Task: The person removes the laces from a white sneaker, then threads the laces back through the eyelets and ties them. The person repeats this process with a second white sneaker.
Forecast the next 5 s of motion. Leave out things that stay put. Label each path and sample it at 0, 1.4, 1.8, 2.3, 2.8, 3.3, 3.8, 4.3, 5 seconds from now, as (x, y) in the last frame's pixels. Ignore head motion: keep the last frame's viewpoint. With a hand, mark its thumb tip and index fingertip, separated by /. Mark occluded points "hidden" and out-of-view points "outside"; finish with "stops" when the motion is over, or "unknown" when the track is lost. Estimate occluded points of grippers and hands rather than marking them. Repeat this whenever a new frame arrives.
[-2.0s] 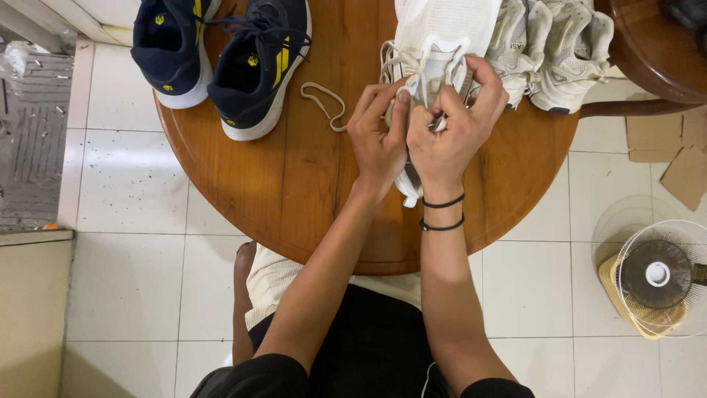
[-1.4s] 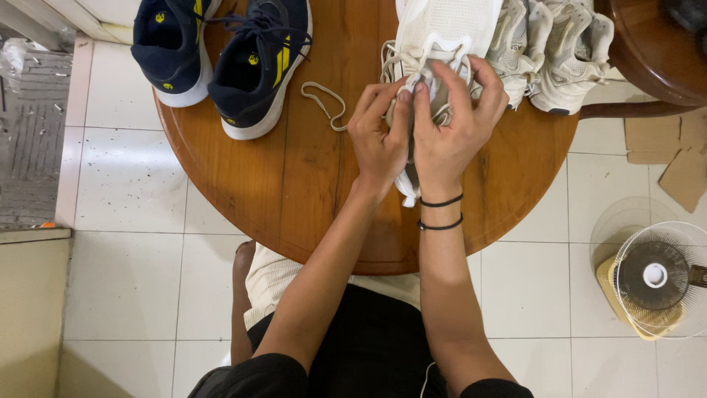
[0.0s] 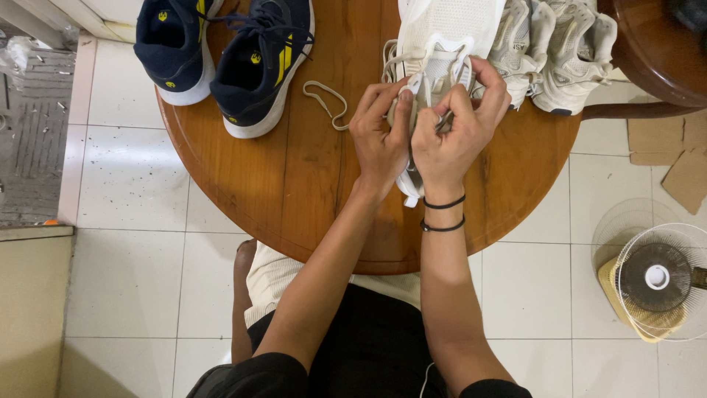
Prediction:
white mesh sneaker: (436, 76) (439, 81) (442, 80) (441, 81) (443, 84) (433, 78) (448, 87) (466, 86) (467, 83)
off-white shoelace: (400, 62) (466, 140) (465, 181) (451, 87) (469, 143) (476, 129) (476, 129) (410, 52) (471, 67)
left hand: (407, 95)/(407, 79) (408, 100)/(407, 83) (408, 99)/(407, 84) (411, 102)/(409, 85) (413, 104)/(411, 88) (404, 99)/(404, 85) (423, 110)/(425, 91) (493, 81)/(496, 65) (471, 73)/(471, 64)
right hand: (433, 110)/(442, 120) (551, 102)/(538, 102) (519, 116)/(516, 115) (448, 104)/(456, 111) (543, 100)/(531, 106) (525, 105)/(550, 96) (470, 91)/(480, 96) (490, 99)/(495, 103) (490, 94)/(494, 101)

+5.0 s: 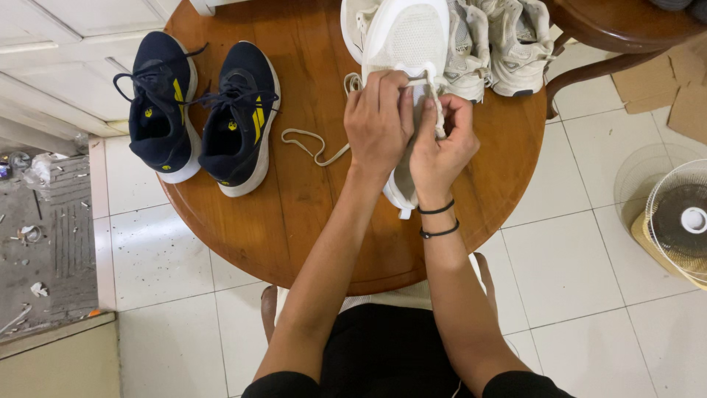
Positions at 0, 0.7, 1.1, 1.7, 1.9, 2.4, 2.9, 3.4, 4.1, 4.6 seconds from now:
off-white shoelace: (411, 81) (412, 83) (403, 85) (407, 86) (405, 85) (398, 90) (409, 84) (397, 87) (399, 91) (388, 87)
left hand: (407, 87)/(403, 80) (408, 87)/(406, 80) (394, 88)/(391, 82) (406, 91)/(403, 84) (401, 92)/(398, 86) (398, 89)/(394, 76) (404, 86)/(402, 80) (402, 90)/(393, 78) (402, 89)/(401, 79) (384, 88)/(383, 84)

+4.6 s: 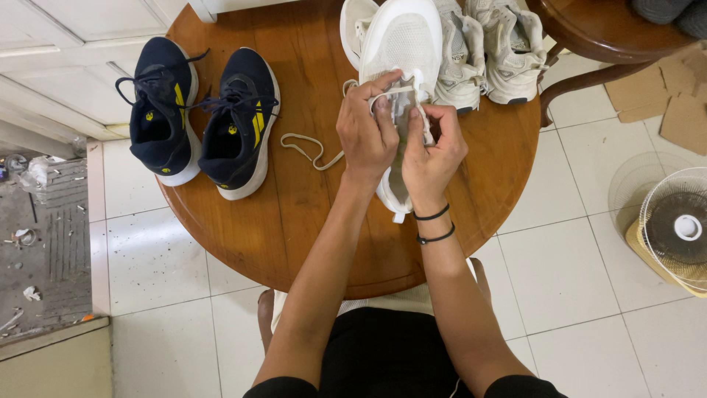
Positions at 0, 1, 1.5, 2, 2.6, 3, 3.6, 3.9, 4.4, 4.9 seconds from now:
off-white shoelace: (387, 93) (388, 93) (388, 95) (403, 90) (390, 95) (406, 91) (400, 91) (395, 92) (409, 87) (405, 92)
left hand: (383, 94)/(381, 90) (387, 94)/(386, 87) (385, 95)/(382, 89) (401, 93)/(399, 87) (382, 98)/(380, 94) (407, 95)/(406, 77) (391, 94)/(389, 90) (382, 96)/(382, 92) (411, 92)/(408, 66) (410, 94)/(405, 79)

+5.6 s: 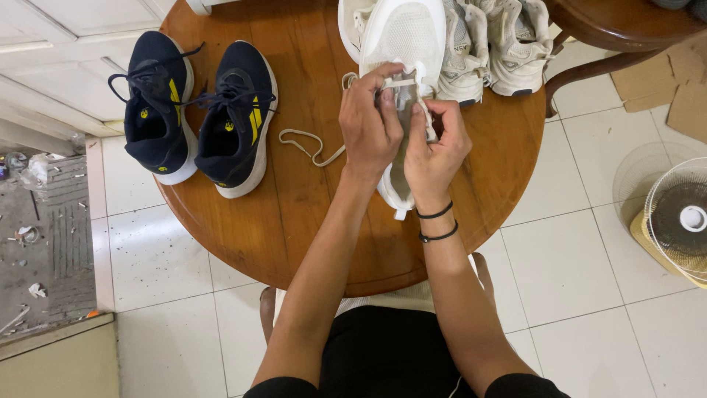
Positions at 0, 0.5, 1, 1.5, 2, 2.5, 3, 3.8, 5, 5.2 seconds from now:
off-white shoelace: (393, 84) (395, 82) (401, 93) (382, 86) (395, 93) (404, 104) (386, 99) (395, 100) (377, 85) (391, 100)
left hand: (387, 89)/(385, 82) (408, 87)/(390, 54) (410, 90)/(404, 74) (382, 91)/(384, 73) (413, 90)/(402, 68) (411, 95)/(410, 74) (393, 85)/(391, 75) (410, 86)/(403, 62) (374, 90)/(373, 77) (408, 89)/(397, 67)

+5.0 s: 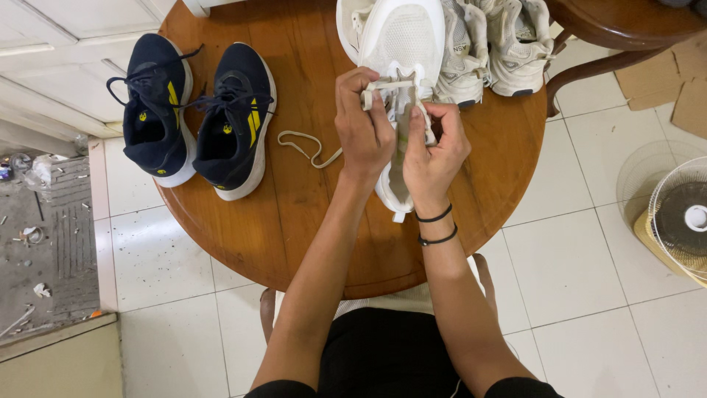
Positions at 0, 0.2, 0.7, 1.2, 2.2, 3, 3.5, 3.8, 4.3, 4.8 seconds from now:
off-white shoelace: (376, 88) (389, 103) (394, 105) (373, 95) (395, 114) (371, 97) (393, 117) (393, 114) (381, 107) (368, 99)
left hand: (373, 93)/(371, 80) (406, 92)/(395, 70) (405, 95)/(399, 82) (377, 92)/(373, 79) (408, 92)/(403, 79) (373, 88)/(369, 79) (412, 90)/(407, 76) (409, 89)/(402, 84) (387, 87)/(383, 82) (369, 84)/(370, 83)

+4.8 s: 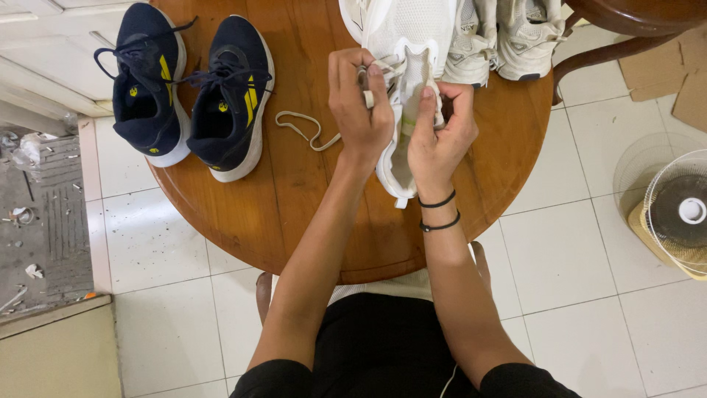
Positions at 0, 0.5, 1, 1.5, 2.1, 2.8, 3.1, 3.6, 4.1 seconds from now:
white mesh sneaker: (408, 80) (406, 81) (394, 83) (394, 80) (395, 78) (395, 81) (392, 81) stops
off-white shoelace: (371, 80) (358, 100) (338, 113) (343, 107) (336, 68) (336, 68) (337, 71) (372, 66) (339, 73)
left hand: (372, 64)/(374, 62) (382, 136)/(386, 134) (402, 228)/(408, 206) (377, 95)/(365, 83) (375, 86)/(367, 84) (375, 84)/(366, 87) (369, 79)/(365, 75) (367, 82)/(362, 79) (369, 83)/(365, 81)
right hand: (428, 88)/(432, 92) (427, 89)/(432, 94) (407, 86)/(425, 80) (392, 81)/(402, 73) (395, 71)/(406, 66) (385, 69)/(389, 62) (392, 68)/(396, 63) (412, 68)/(414, 62) (390, 81)/(387, 58)

